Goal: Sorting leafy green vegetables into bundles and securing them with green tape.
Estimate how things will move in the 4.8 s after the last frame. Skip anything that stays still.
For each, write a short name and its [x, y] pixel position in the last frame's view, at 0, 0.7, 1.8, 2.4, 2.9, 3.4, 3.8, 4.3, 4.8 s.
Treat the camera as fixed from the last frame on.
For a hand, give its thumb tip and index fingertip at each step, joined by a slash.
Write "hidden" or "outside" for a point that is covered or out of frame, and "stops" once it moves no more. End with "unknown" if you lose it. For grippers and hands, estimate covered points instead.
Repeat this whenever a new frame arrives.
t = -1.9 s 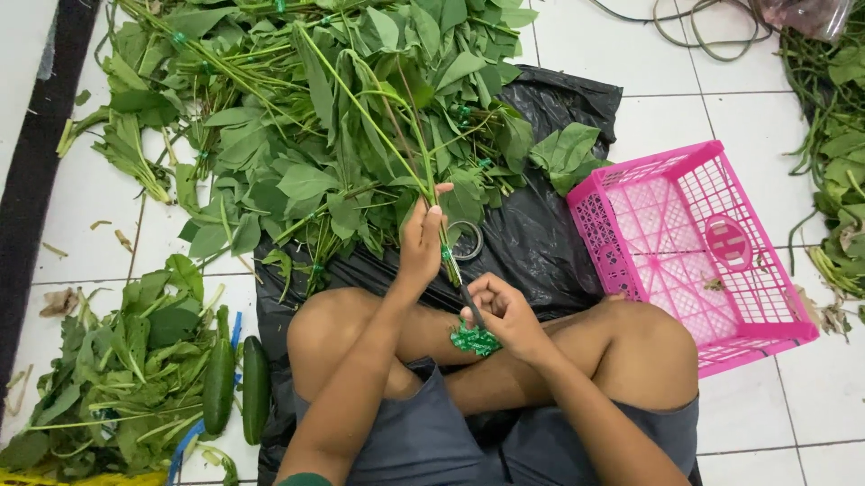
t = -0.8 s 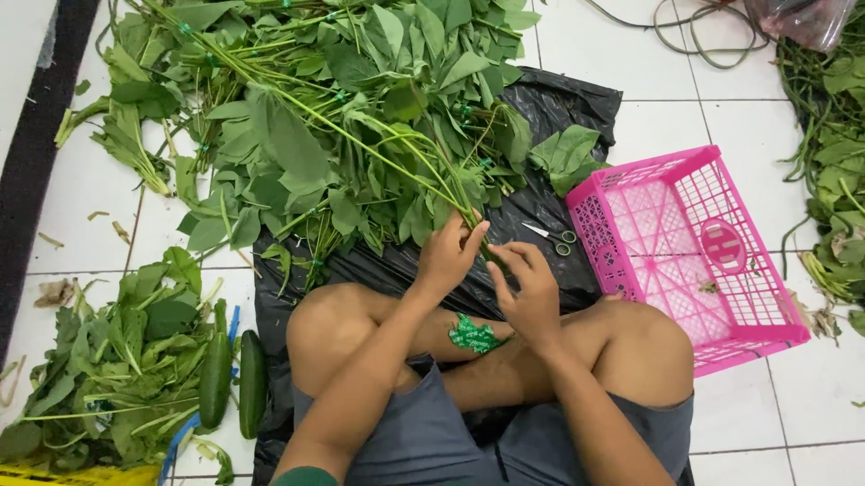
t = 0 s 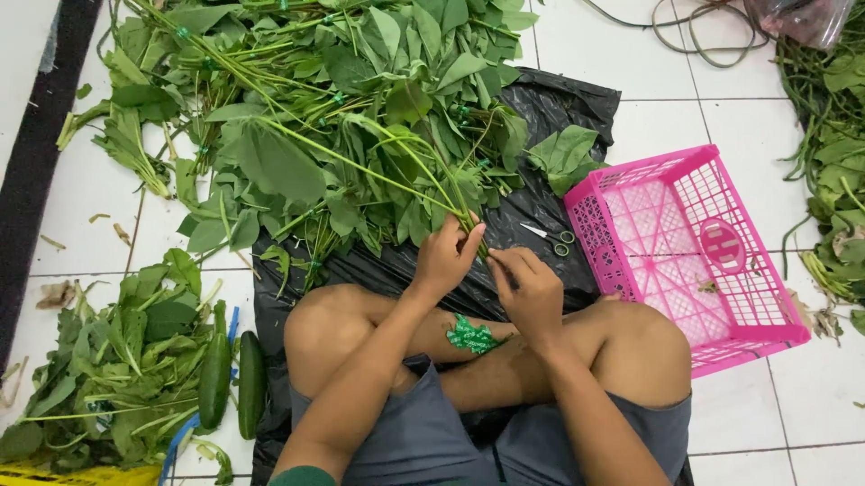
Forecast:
long-stemmed leafy bundle: [399, 162] [418, 163] [407, 159] [406, 159] [407, 154] stops
left hand: [480, 224]/[475, 222] [474, 224]/[482, 225] [458, 218]/[460, 216] [461, 222]/[462, 217] [456, 223]/[458, 224] [460, 224]/[453, 230] [460, 225]/[453, 234] stops
right hand: [493, 256]/[490, 251] [491, 261]/[483, 267] [478, 300]/[474, 296] [471, 320]/[467, 314] [472, 304]/[475, 306] [458, 318]/[463, 322] [452, 329]/[459, 328] [477, 314]/[471, 306] [483, 313]/[474, 310]

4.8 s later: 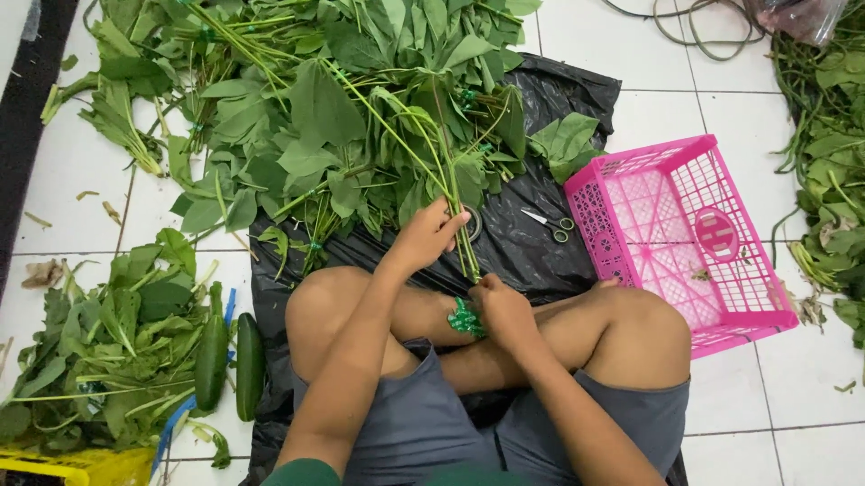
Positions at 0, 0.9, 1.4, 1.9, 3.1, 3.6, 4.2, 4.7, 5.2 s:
long-stemmed leafy bundle: [416, 135] [424, 143] [461, 161] [603, 153] [589, 213] [587, 210] [586, 180] stops
small taped leafy bundle: hidden hidden hidden hidden hidden hidden [338, 178] [338, 178] [352, 193]
left hand: [467, 213]/[456, 226] [495, 231]/[476, 242] [541, 193]/[546, 185] [712, 175]/[715, 157] [622, 251]/[604, 262] [625, 252]/[610, 252] [511, 244]/[512, 238] [346, 188]/[344, 197] [298, 195]/[297, 185]
right hand: [482, 302]/[473, 298] [507, 253]/[489, 252] [579, 254]/[572, 282] [688, 274]/[674, 291] [612, 322]/[610, 316] [615, 305]/[611, 324] [670, 301]/[671, 305] [431, 253]/[435, 247] [317, 208]/[324, 207]

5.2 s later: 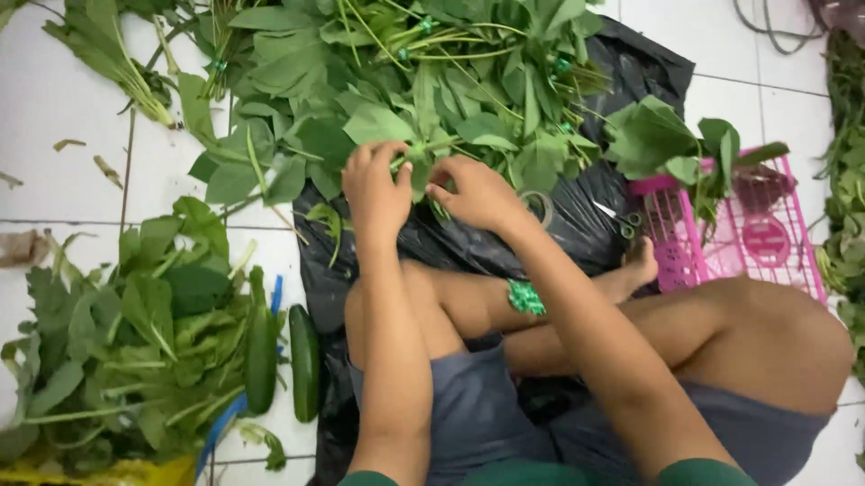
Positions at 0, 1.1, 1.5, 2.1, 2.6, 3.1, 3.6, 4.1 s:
small taped leafy bundle: [419, 151] [429, 120] [434, 140] [429, 157] [429, 157] [429, 157] [429, 157] hidden
thick-stemmed taped leafy bundle: hidden [459, 19] [459, 19] [459, 19] outside outside [494, 92] [503, 98]
left hand: [407, 167]/[404, 154] [370, 152]/[352, 147] [376, 159]/[359, 145] [398, 81]/[401, 79] [390, 67]/[393, 65] [398, 70]/[404, 74] [417, 88]/[428, 94] [367, 79]/[392, 95]
right hand: [434, 188]/[435, 184] [515, 261]/[509, 254] [520, 248]/[513, 243] [446, 86]/[423, 52] [433, 36]/[414, 2] [537, 28]/outside [522, 206]/[498, 182] [499, 166]/[490, 168]

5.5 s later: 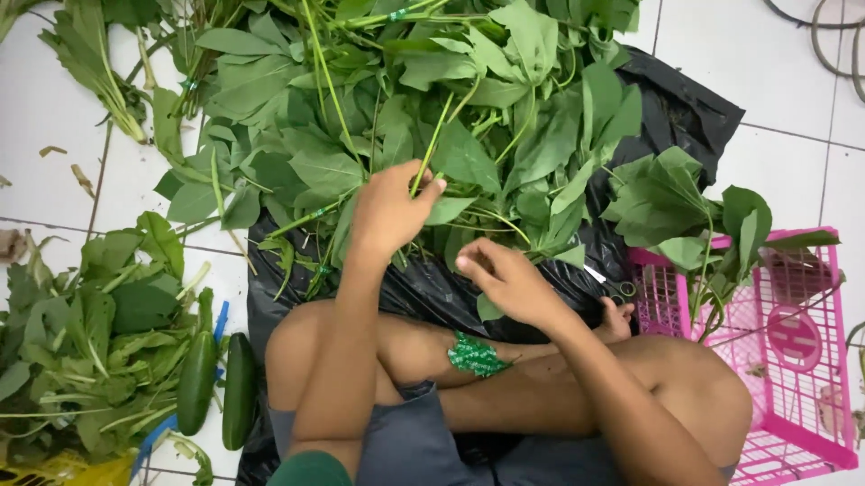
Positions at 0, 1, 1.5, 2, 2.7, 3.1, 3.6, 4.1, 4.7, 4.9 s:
thick-stemmed taped leafy bundle: [453, 101] [386, 110] [576, 139] [643, 160] [502, 168] [380, 116] [385, 121] [399, 130] [409, 135] [358, 126]
thin-stemmed taped leafy bundle: hidden hidden hidden hidden hidden [530, 189] [530, 189] [578, 194] [627, 144] [569, 75]
left hand: [438, 186]/[430, 196] [435, 213]/[436, 204] [578, 282]/[544, 249] [515, 203]/[509, 179] [551, 257]/[562, 232] [435, 186]/[442, 183] [434, 179]/[431, 182] [444, 188]/[431, 204] [487, 214]/[460, 217] [463, 172]/[452, 174]
right hand: [463, 262]/[463, 263] [483, 229]/[475, 231] [577, 219]/[537, 194] [626, 269]/[650, 240] [517, 287]/[533, 263] [485, 230]/[489, 216] [518, 198]/[497, 212] [572, 198]/[556, 217] [570, 225]/[596, 196] [541, 213]/[531, 206]

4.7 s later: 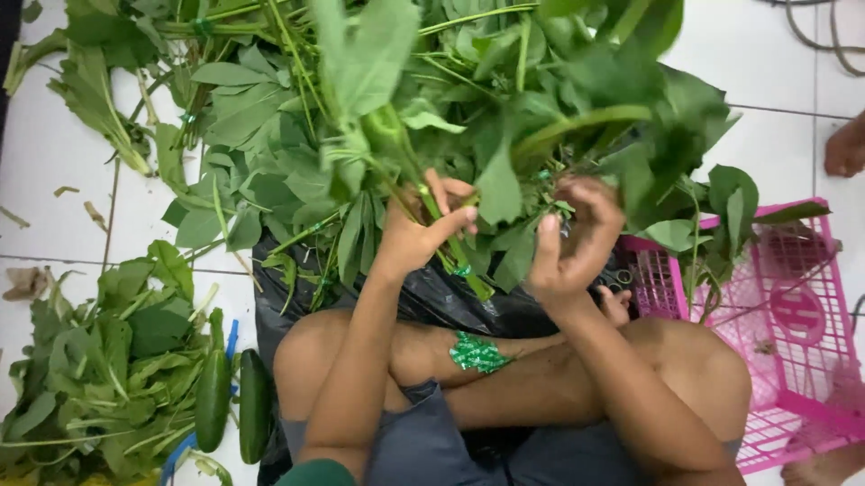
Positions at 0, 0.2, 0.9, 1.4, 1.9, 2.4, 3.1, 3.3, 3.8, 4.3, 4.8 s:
small scissors: [618, 275] [618, 275] [618, 275] [618, 275] [611, 240] [616, 240] [625, 240] [583, 274] [537, 269] [500, 287] [508, 298]
thick-stemmed taped leafy bundle: [385, 142] [336, 138] [458, 155] [516, 138] [493, 122] [484, 128] [474, 134] [474, 126] [495, 123] [487, 115] [487, 116]
thin-stemmed taped leafy bundle: [595, 128] [533, 69] hidden hidden hidden hidden hidden hidden hidden hidden hidden
left hand: [469, 209]/[444, 215] [442, 172]/[432, 174] [530, 188]/[521, 207] [559, 229]/[563, 225] [534, 215]/[537, 210] [527, 219]/[531, 215] [509, 225]/[517, 224] [507, 226]/[517, 223] [485, 206]/[512, 211] [476, 199]/[514, 201] [450, 200]/[518, 195]
right hand: [544, 211]/[568, 180] [518, 203]/[509, 197] [560, 271]/[549, 257] [591, 261]/[573, 265] [581, 257]/[594, 233] [596, 236]/[605, 225] [596, 242]/[609, 232] [576, 257]/[570, 257] [520, 271]/[515, 256] [503, 305]/[499, 263] [516, 317]/[506, 312]

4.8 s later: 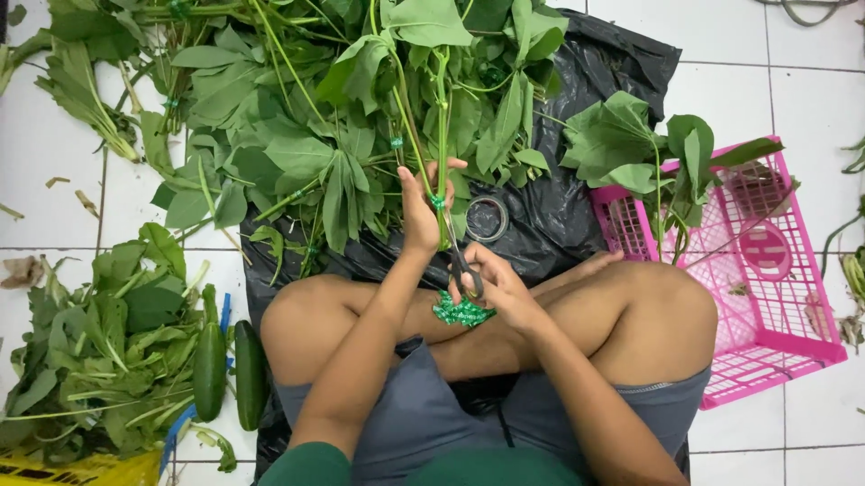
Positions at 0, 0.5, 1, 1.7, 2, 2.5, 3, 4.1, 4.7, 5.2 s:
small scissors: [457, 257] [460, 254] [453, 250] [455, 241] [452, 242] [454, 241] [457, 240] [504, 232] [501, 207] [499, 200]
thick-stemmed taped leafy bundle: [422, 88] [426, 85] [424, 83] [431, 86] [434, 85] [434, 87] [427, 94] [431, 94] [453, 107] [448, 87]
left hand: [395, 169]/[462, 163] [402, 169]/[466, 164] [406, 170]/[466, 160] [404, 167]/[467, 160] [410, 167]/[470, 162] [416, 173]/[471, 166] [409, 169]/[463, 168] [457, 170]/[475, 176] [496, 202]/[501, 198] [485, 200]/[490, 208]
right hand: [465, 273]/[459, 272] [465, 268]/[460, 271] [445, 272]/[457, 253] [460, 265]/[466, 243] [454, 267]/[460, 244] [454, 263]/[463, 243] [462, 262]/[465, 245] [496, 248]/[509, 245] [500, 220]/[497, 220] [482, 231]/[478, 232]

